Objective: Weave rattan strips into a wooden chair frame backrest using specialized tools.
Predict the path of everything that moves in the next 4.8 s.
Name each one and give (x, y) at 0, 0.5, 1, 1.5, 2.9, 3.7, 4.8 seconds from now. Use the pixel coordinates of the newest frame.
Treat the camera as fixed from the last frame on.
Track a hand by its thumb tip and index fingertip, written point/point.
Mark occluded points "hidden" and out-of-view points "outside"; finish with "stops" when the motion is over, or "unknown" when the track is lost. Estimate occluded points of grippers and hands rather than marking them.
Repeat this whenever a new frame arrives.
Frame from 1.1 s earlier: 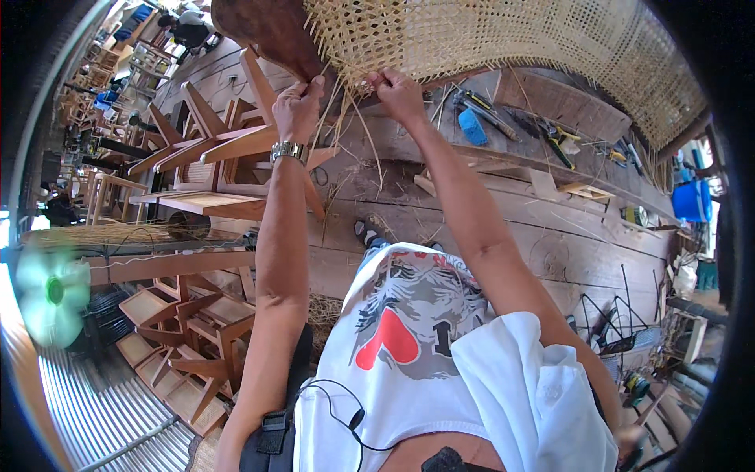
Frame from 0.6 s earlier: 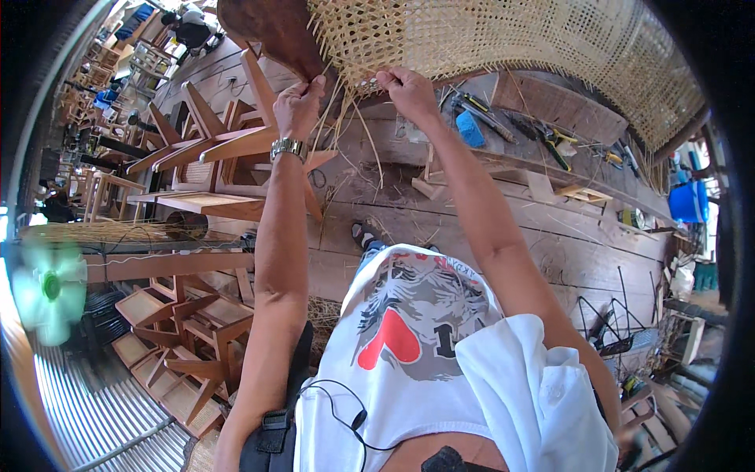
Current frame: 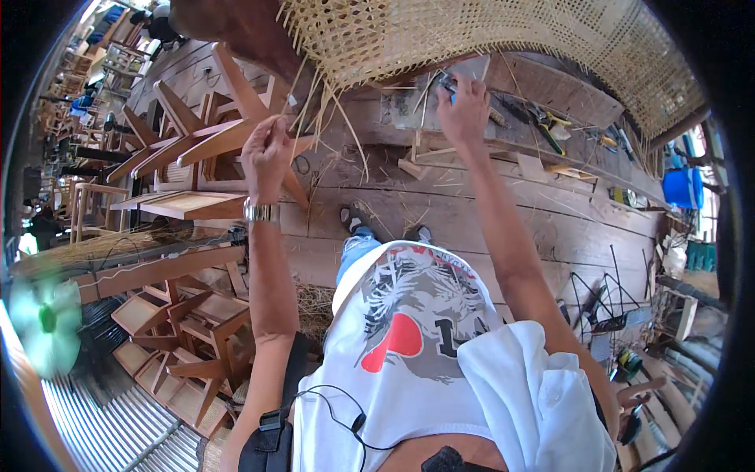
thin pale rattan strip: (300, 114) (292, 125) (323, 62) (326, 60) (317, 62) (311, 64) (335, 64)
left hand: (283, 122)/(284, 118) (263, 162)/(263, 154) (267, 54)/(281, 45) (296, 55)/(310, 44) (283, 36)/(300, 28) (251, 50)/(271, 40) (259, 31)/(278, 22)
right hand: (433, 83)/(445, 73) (307, 150)/(305, 137) (329, 73)/(339, 68) (332, 72)/(340, 70) (333, 74)/(326, 59) (307, 74)/(315, 77) (330, 59)/(342, 62)

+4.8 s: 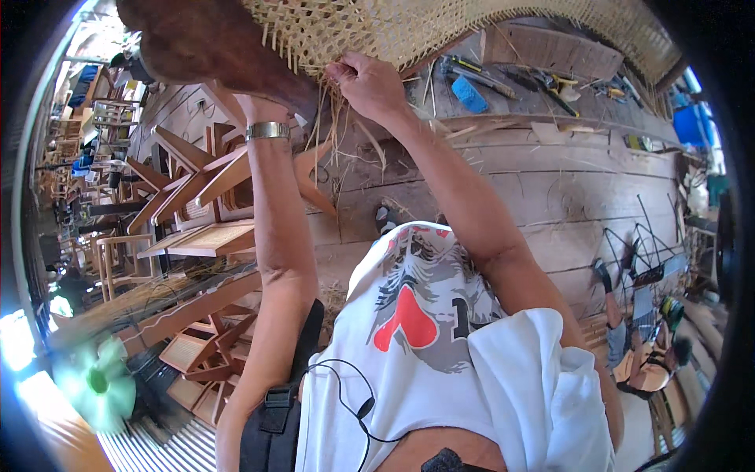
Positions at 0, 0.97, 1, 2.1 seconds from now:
left hand: (245, 57)/(262, 43) (441, 117)/(439, 105) (445, 123)/(443, 112) (478, 170)/(480, 163)
right hand: (327, 69)/(340, 70) (480, 135)/(481, 133) (485, 143)/(486, 140) (486, 82)/(487, 78)

